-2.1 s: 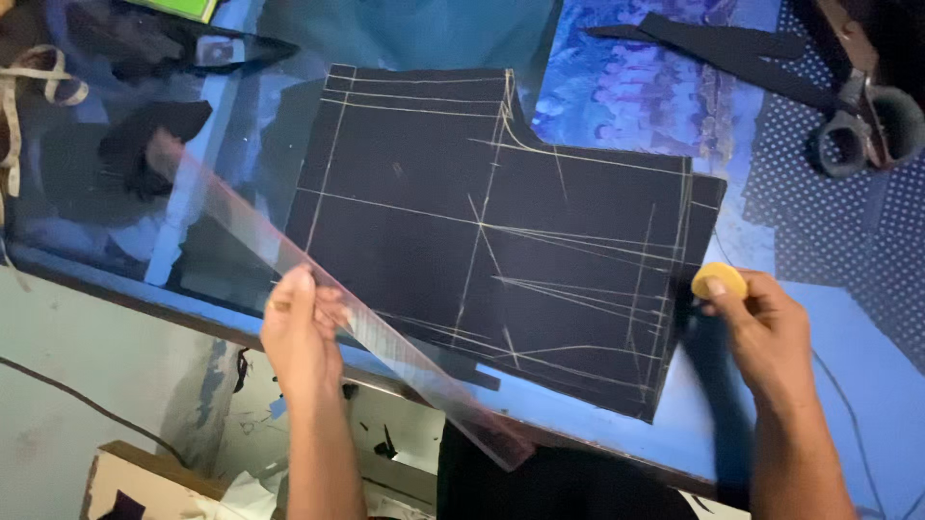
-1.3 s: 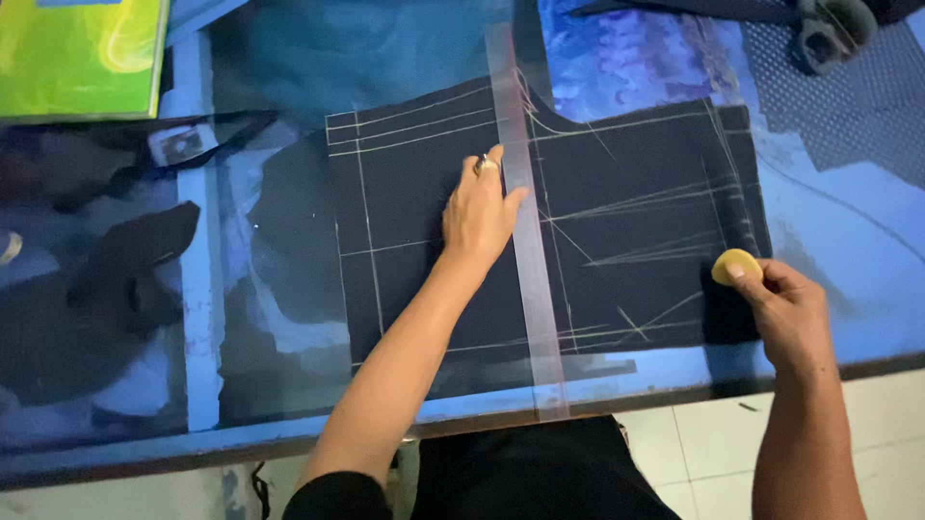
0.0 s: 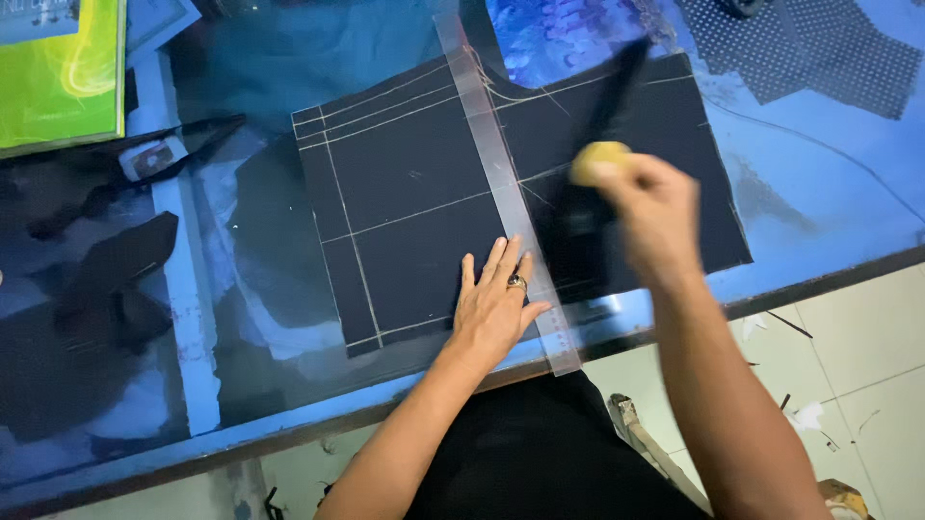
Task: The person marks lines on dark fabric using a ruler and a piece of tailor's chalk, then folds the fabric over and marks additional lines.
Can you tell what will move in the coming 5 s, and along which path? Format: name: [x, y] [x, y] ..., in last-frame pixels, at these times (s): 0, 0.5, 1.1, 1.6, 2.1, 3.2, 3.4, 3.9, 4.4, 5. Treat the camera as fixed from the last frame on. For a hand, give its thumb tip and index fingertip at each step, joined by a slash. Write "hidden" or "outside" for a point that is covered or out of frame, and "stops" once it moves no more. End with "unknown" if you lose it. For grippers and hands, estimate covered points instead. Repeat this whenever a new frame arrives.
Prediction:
clear plastic ruler: [507, 195] [562, 334] [574, 361] hidden hidden [696, 189] [704, 178] [721, 171] [715, 162] [705, 165]
yellow tailor's chalk: [600, 163] [588, 250] [629, 379] hidden hidden [745, 9] [743, 93] [751, 122] [742, 122] [818, 258]
dark fabric panel with chalk grid and darts: [499, 202] [467, 215] [464, 230] stops
left hand: [548, 306]/[528, 258] [485, 328]/[519, 313] [582, 361]/[547, 339] [645, 203]/[620, 162] [787, 296]/[781, 244] [738, 281]/[696, 268] [745, 272]/[706, 260] [745, 267]/[699, 253] [746, 269]/[710, 254] [743, 271]/[701, 257]
right hand: [582, 168]/[597, 177] [583, 258]/[592, 233] [624, 372]/[620, 385] unknown

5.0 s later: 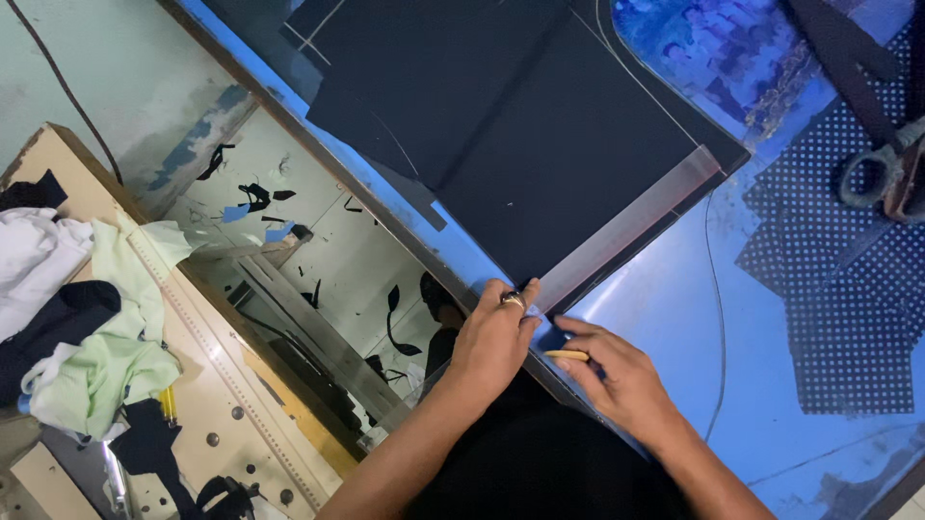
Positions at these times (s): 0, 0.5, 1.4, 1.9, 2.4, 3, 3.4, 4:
clear plastic ruler: [623, 233] [621, 232] [624, 234] [625, 237] [623, 235] [626, 238] [594, 199] [542, 156]
yellow tailor's chalk: [567, 354] [561, 351] [571, 344] [571, 347] [580, 340] [664, 243] [656, 239] [720, 261]
left hand: [538, 322]/[535, 283] [537, 321]/[533, 282] [537, 322]/[534, 284] [538, 323]/[535, 284] [537, 324]/[535, 285] [539, 321]/[536, 287] [520, 304]/[514, 268] [469, 246]/[464, 209]
right hand: [563, 362]/[562, 349] [559, 357]/[557, 348] [565, 351]/[567, 344] [568, 353]/[569, 347] [580, 341]/[583, 335] [662, 251]/[667, 246] [656, 248]/[659, 243] [716, 268]/[719, 268]

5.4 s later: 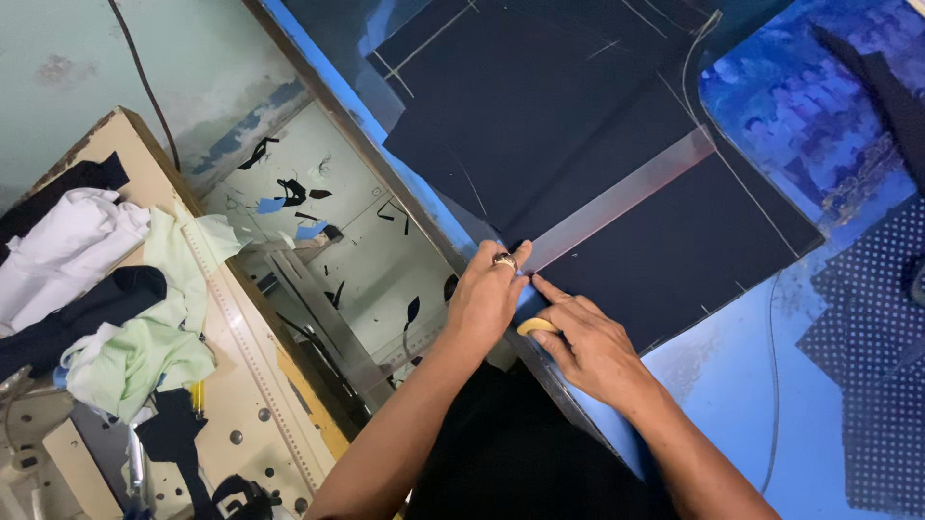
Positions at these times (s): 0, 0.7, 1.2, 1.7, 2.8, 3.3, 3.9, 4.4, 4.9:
clear plastic ruler: [613, 202] [616, 202] [612, 203] [612, 206] [643, 165] [851, 271] [590, 174] stops
yellow tailor's chalk: [538, 326] [538, 319] [619, 240] [653, 212] [756, 360] [846, 448] [702, 235] [814, 311] [842, 330]
dark fabric panel with chalk grid and darts: [520, 101] [520, 101] [520, 101] [520, 101] [520, 101] [510, 30] outside stops
dark fabric panel with curved chalk line: [643, 217] [643, 217] [643, 217] [643, 217] [643, 217] [643, 217] [643, 217] [643, 217] [625, 125]
left hand: [525, 275]/[523, 247] [525, 276]/[527, 243] [528, 277]/[528, 247] [529, 277]/[530, 245] [664, 259]/[653, 256] outside [656, 6]/outside [768, 220]/[778, 205] [800, 202]/[799, 199]
right hand: [533, 329]/[538, 328] [533, 324]/[538, 321] [610, 254]/[618, 251] [648, 216]/[654, 213] [758, 368]/[745, 360] [846, 445]/[828, 443] [697, 239]/[697, 243] [814, 312]/[846, 313] [866, 332]/[874, 336]

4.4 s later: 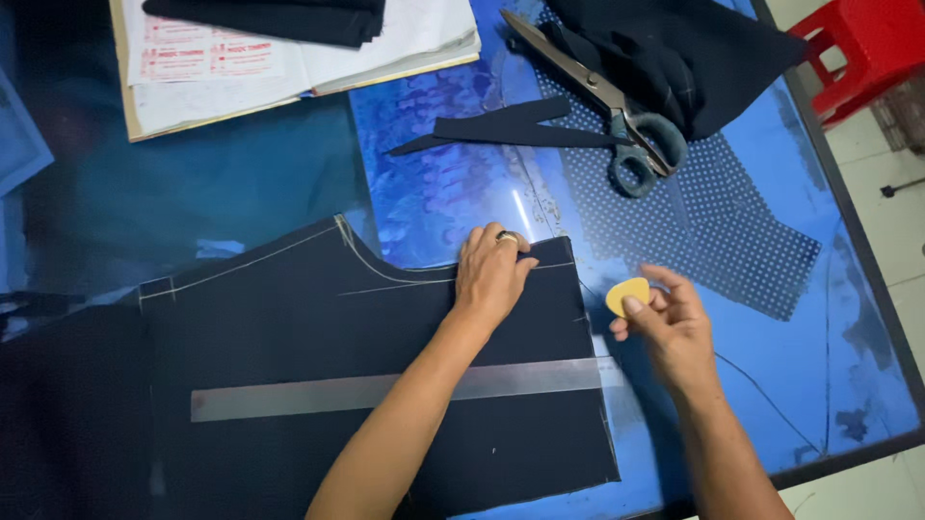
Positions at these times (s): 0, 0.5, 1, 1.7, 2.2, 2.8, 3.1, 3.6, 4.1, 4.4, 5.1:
clear plastic ruler: [412, 389] [412, 389] [412, 389] [412, 389] [423, 387] [385, 366] [309, 363] [379, 317] [375, 304] [373, 300] [355, 286]
yellow tailor's chalk: [627, 296] [649, 277] [610, 242] [561, 244] [574, 242] [575, 240] [573, 244] [575, 249] [556, 250] [479, 264] [397, 270]
left hand: [532, 265]/[523, 252] [534, 266]/[530, 259] [493, 295]/[508, 276] [509, 277]/[503, 277] [332, 418]/[352, 381] [311, 394]/[329, 369] [265, 368]/[240, 376] [336, 328]/[320, 335] [329, 313]/[313, 326] [329, 307]/[316, 319] [316, 285]/[310, 290]
right hand: [629, 301]/[638, 274] [658, 267]/[661, 256] [607, 246]/[608, 237] [556, 248]/[555, 230] [576, 249]/[564, 233] [578, 247]/[567, 219] [571, 251]/[560, 225] [570, 257]/[559, 233] [558, 257]/[548, 240] [487, 270]/[474, 256] [402, 278]/[389, 263]

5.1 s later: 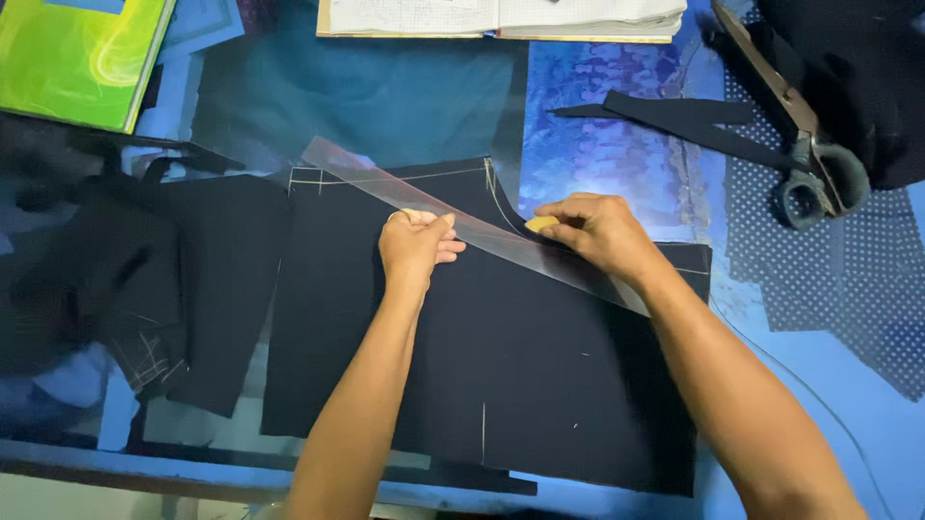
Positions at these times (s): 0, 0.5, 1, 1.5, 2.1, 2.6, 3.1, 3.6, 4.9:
clear plastic ruler: [474, 231] [499, 234] [494, 236] [435, 274] [569, 381] [595, 384] [598, 385] [595, 385] [614, 388]
yellow tailor's chalk: [542, 224] [526, 212] [507, 174] [598, 259] [739, 357] [751, 373] [757, 375] [663, 349] hidden
left hand: [452, 216]/[440, 221] [465, 182]/[454, 183] [474, 173]/[465, 172] [406, 229]/[393, 226] [545, 398]/[528, 416] [665, 398]/[596, 378] [668, 399]/[593, 376] [681, 402]/[594, 375] [680, 399]/[593, 374]
right hand: [544, 233]/[536, 214] [528, 224]/[526, 203] [506, 179]/[514, 165] [603, 254]/[600, 253] [747, 366]/[746, 356] [755, 375]/[749, 373] [757, 376]/[754, 375] [662, 349]/[662, 338] [690, 269]/[714, 269]

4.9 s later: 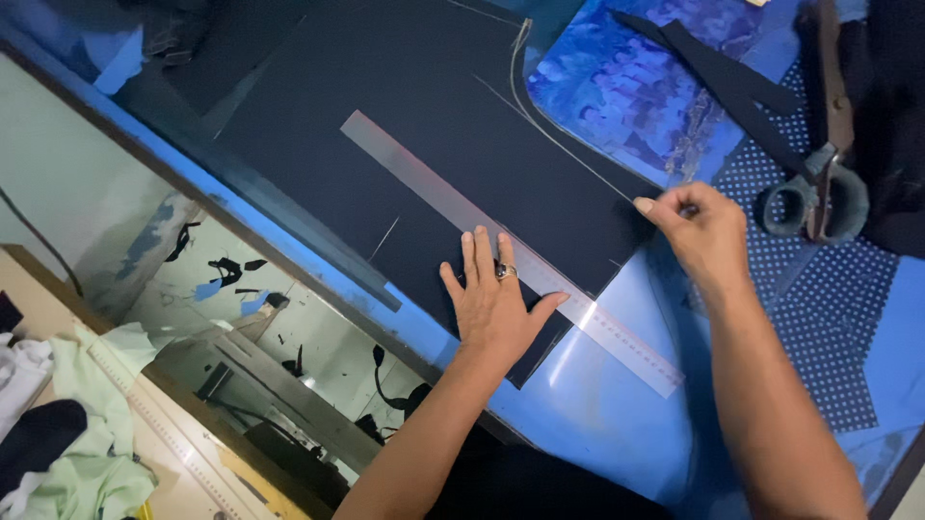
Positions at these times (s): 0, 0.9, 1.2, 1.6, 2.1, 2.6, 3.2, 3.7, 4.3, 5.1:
yellow tailor's chalk: hidden hidden hidden hidden hidden hidden hidden hidden [620, 198] [546, 238]
left hand: [560, 296]/[501, 238] [563, 297]/[507, 230] [560, 298]/[509, 229] [562, 297]/[510, 237] [561, 297]/[510, 237] [560, 298]/[509, 235] [561, 296]/[508, 232] [562, 296]/[506, 227] [532, 302]/[515, 250] [529, 300]/[510, 263]
right hand: [642, 202]/[664, 214] [627, 200]/[629, 188] [568, 257]/[568, 238] [568, 240]/[572, 231] [589, 232]/[587, 229] [561, 235]/[575, 230] [599, 224]/[603, 194] [582, 227]/[597, 207] [605, 169]/[606, 172] [549, 245]/[529, 228]

